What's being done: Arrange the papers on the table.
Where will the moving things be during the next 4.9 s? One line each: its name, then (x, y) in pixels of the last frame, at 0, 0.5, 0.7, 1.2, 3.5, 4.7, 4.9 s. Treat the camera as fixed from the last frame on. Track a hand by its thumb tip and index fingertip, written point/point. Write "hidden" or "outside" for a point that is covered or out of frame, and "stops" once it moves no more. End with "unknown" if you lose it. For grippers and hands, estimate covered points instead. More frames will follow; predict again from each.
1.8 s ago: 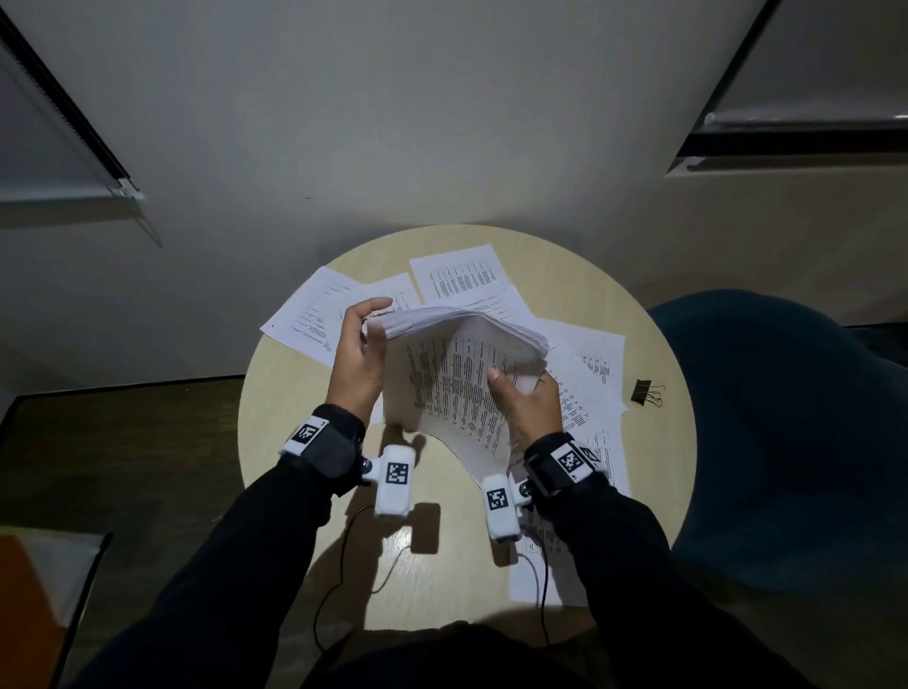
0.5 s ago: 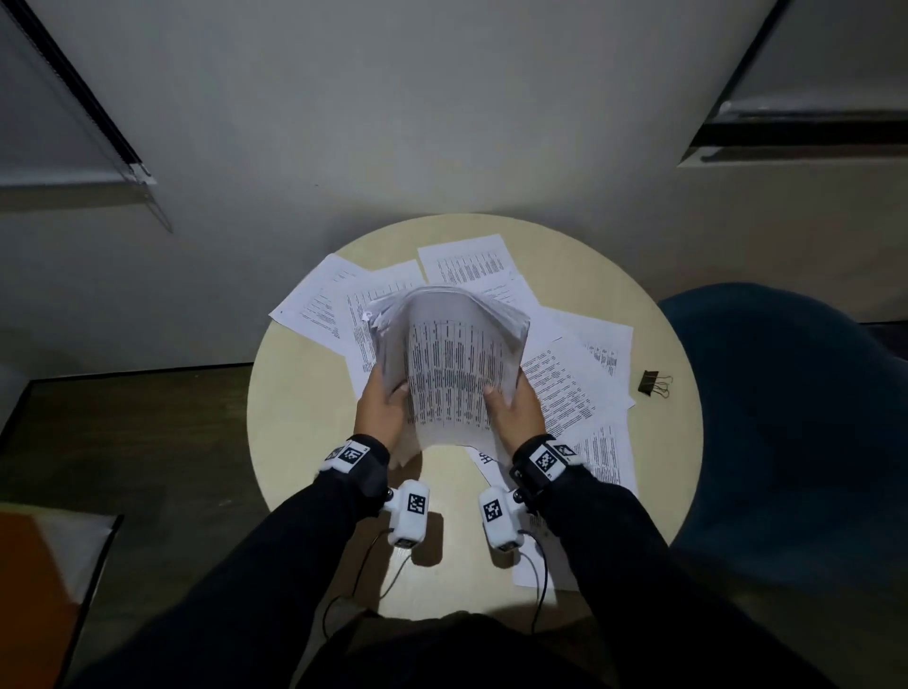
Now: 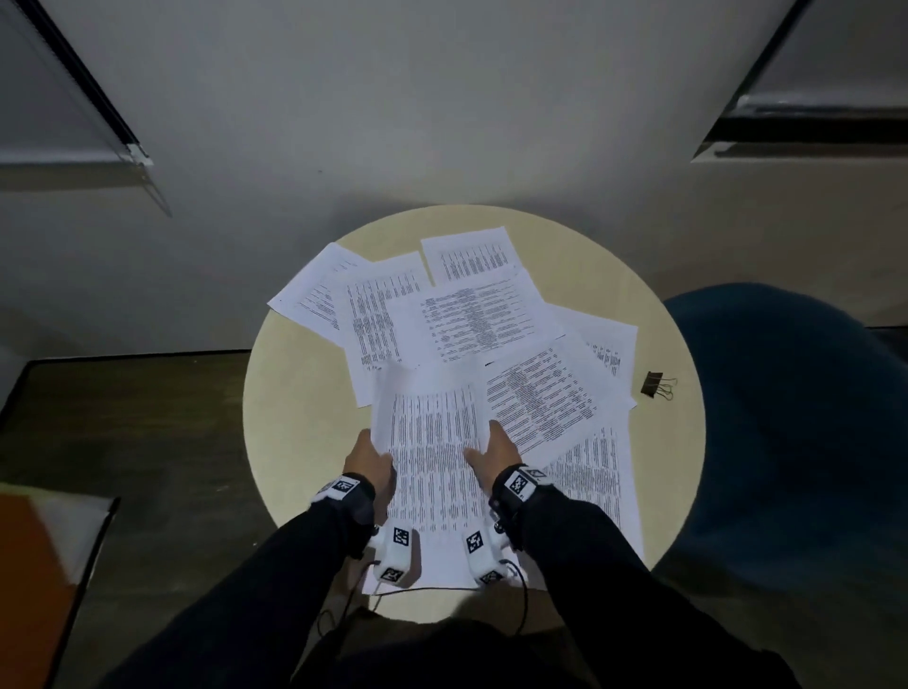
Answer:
thick stack of printed papers: (431, 469) (430, 483) (428, 496) (435, 510) stops
printed paper sheet: (312, 294) (312, 294) (312, 294) (312, 294) (347, 255) hidden hidden
printed paper sheet: (372, 320) (372, 320) (372, 320) (372, 320) (407, 291) (504, 312) (502, 311)
printed paper sheet: (474, 318) (474, 318) (474, 318) (474, 309) (488, 272) hidden hidden
printed paper sheet marked HR: (542, 393) (542, 393) (542, 393) (538, 331) (544, 329) (568, 342) (568, 342)
printed paper sheet: (604, 348) (604, 348) (604, 348) (604, 348) (604, 348) (577, 341) (576, 339)
left hand: (383, 454)/(377, 443) (397, 453)/(379, 455) (387, 467)/(366, 459) (422, 348)/(411, 330) (387, 311)/(375, 314) (473, 330)/(452, 323) (475, 330)/(465, 331)
right hand: (468, 447)/(482, 423) (475, 427)/(483, 438) (478, 449)/(493, 443) (497, 431)/(506, 400) (542, 417)/(595, 418) (569, 405)/(582, 407) (576, 404)/(581, 399)

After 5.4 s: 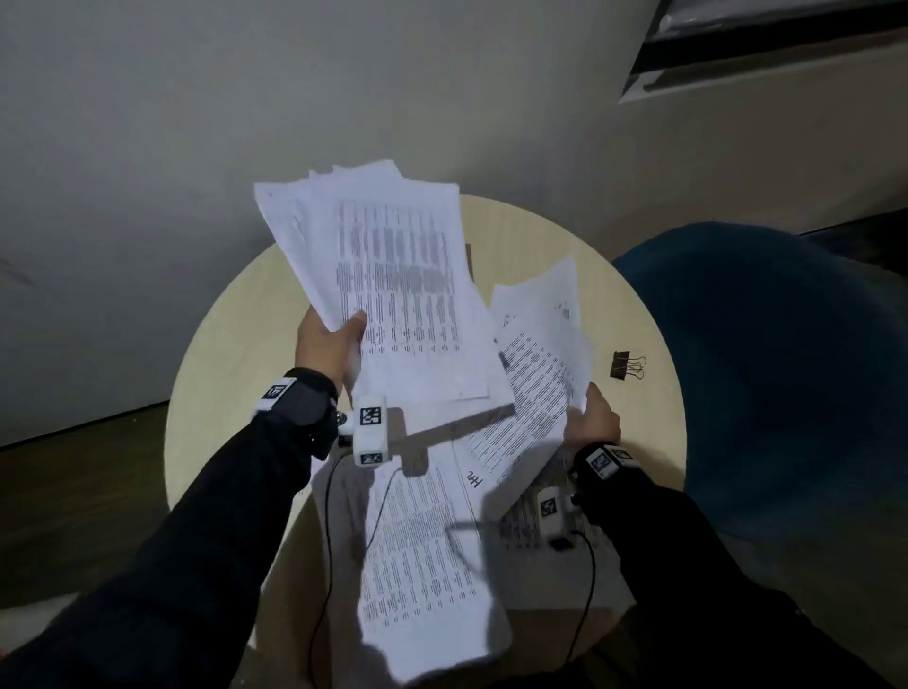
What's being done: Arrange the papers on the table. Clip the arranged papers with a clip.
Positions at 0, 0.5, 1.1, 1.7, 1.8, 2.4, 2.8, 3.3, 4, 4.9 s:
thick stack of printed papers: (414, 554) hidden hidden (427, 554) (429, 551) (429, 535) (426, 531) (426, 522) (404, 369) (422, 391)
printed paper sheet: (397, 281) (405, 515) (375, 544) hidden hidden hidden hidden hidden hidden hidden
printed paper sheet marked HR: (522, 405) (530, 386) (429, 394) (420, 498) (438, 496) hidden hidden hidden hidden hidden
printed paper sheet: (542, 301) (542, 249) (439, 245) (371, 424) (374, 428) (403, 419) (394, 426) (401, 416) (407, 249) hidden
printed paper sheet: (546, 547) (546, 547) (488, 571) hidden hidden hidden hidden hidden hidden hidden
left hand: (363, 315)/(349, 299) (363, 538)/(349, 549) (355, 561)/(351, 551) (333, 592)/(324, 567) (325, 593)/(319, 569) (343, 550)/(317, 541) (371, 555)/(353, 556) (375, 542)/(360, 531) (341, 441)/(331, 426) (363, 433)/(317, 386)
right hand: (577, 408)/(583, 386) (597, 385)/(595, 384) (523, 398)/(532, 390) (499, 483)/(491, 490) (514, 480)/(506, 484) (472, 532)/(490, 506) (460, 541)/(482, 501) (458, 533)/(487, 494) (453, 423)/(464, 434) (451, 428)/(480, 392)

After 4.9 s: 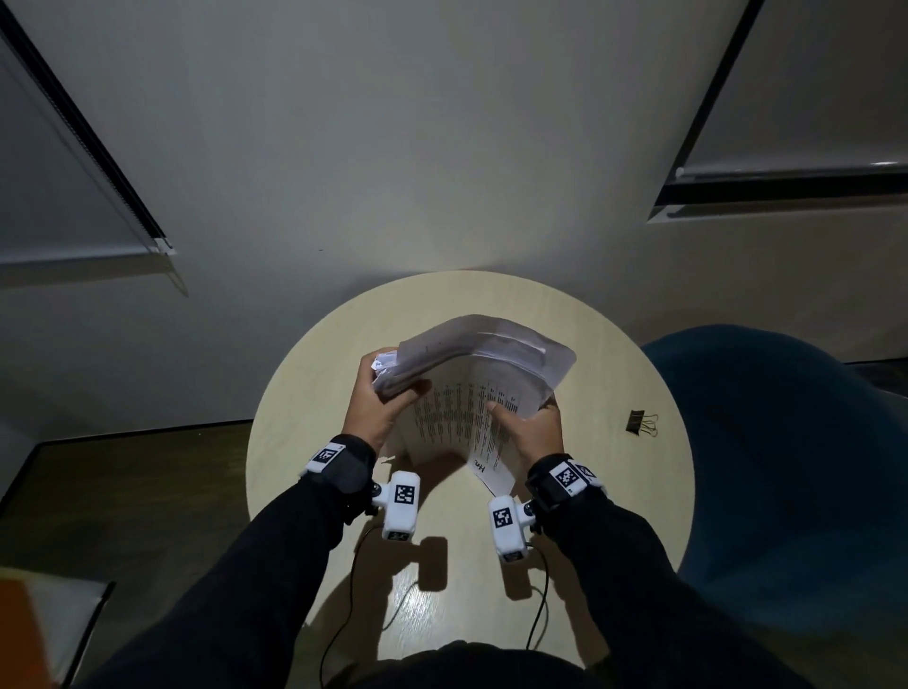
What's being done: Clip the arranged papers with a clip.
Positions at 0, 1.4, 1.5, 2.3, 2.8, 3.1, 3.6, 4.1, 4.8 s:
thick stack of printed papers: (465, 398) (464, 406) (464, 410) (455, 405) (455, 424) (447, 395) (441, 397) (430, 408) (444, 455)
left hand: (425, 393)/(400, 359) (455, 358)/(445, 326) (473, 378)/(476, 335) (415, 400)/(401, 367) (389, 394)/(364, 395) (402, 408)/(406, 371) (404, 410)/(405, 393) (385, 412)/(393, 395) (398, 416)/(398, 412)
right hand: (487, 406)/(512, 389) (486, 404)/(493, 386) (486, 405)/(492, 385) (495, 388)/(509, 385) (484, 411)/(501, 399) (471, 399)/(480, 392) (460, 404)/(475, 395) (458, 397)/(465, 400) (472, 420)/(482, 409)

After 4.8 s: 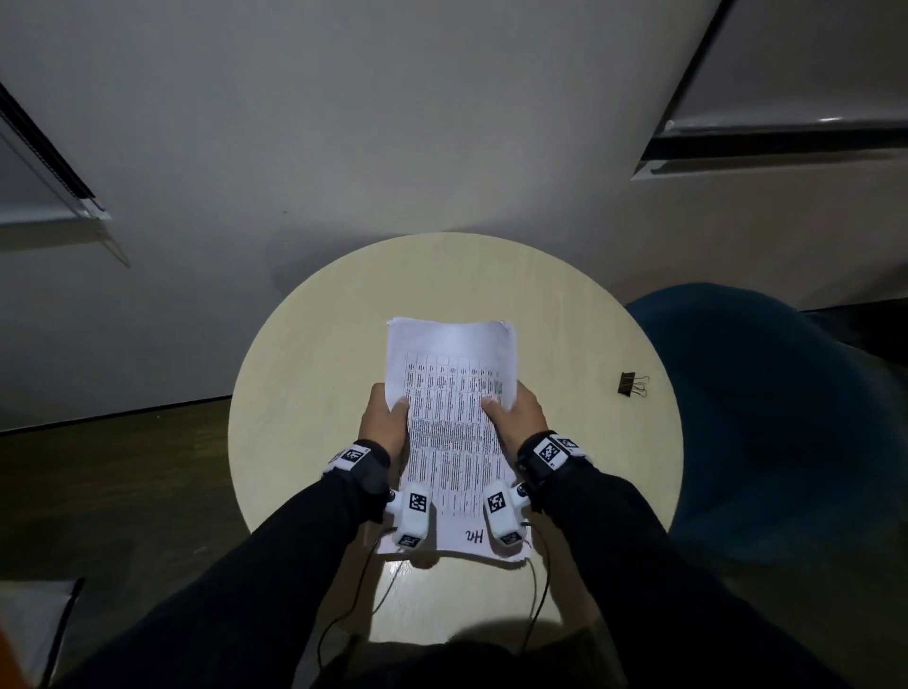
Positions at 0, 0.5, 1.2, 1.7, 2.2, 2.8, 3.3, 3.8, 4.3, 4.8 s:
thick stack of printed papers: (453, 433) (455, 491) (464, 473) (469, 474) (470, 470) (469, 466) (471, 475) (466, 482) (465, 498) (463, 497)
black binder clip: (630, 384) (630, 384) (615, 381) (604, 379) (549, 398) (525, 365) (470, 372) (457, 381) stops
left hand: (400, 396)/(399, 391) (406, 442)/(391, 451) (411, 424)/(401, 431) (413, 422)/(406, 422) (422, 392)/(413, 397) (422, 388)/(418, 380) (430, 398)/(433, 393) (436, 410)/(444, 405) (433, 411)/(443, 404) (435, 414)/(444, 411)
right hand: (481, 396)/(489, 384) (507, 444)/(504, 441) (611, 371)/(623, 354) (608, 381)/(611, 384) (546, 402)/(556, 394) (520, 382)/(526, 376) (463, 356)/(465, 369) (452, 360)/(444, 349) (447, 374)/(436, 360) (447, 369)/(440, 361)

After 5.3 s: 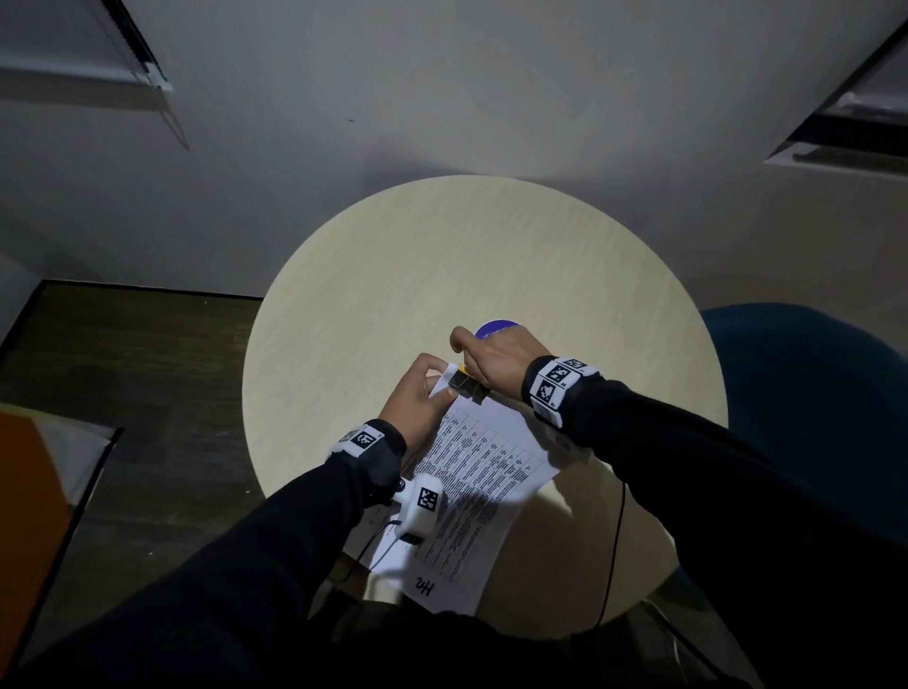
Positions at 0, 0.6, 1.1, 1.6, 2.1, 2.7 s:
thick stack of printed papers: (457, 490) (447, 497) (440, 493) (424, 479) (408, 463) (394, 426)
black binder clip: (468, 384) (453, 393) (448, 387) (343, 335) stops
left hand: (455, 388)/(450, 377) (443, 404)/(436, 386) (438, 407)/(448, 403) (411, 386)/(425, 382) (361, 383)/(353, 397) (340, 402)/(337, 392)
right hand: (466, 354)/(462, 342) (456, 376)/(455, 361) (444, 365)/(453, 358) (436, 347)/(447, 321) (457, 429)/(464, 418) (452, 420)/(456, 403)

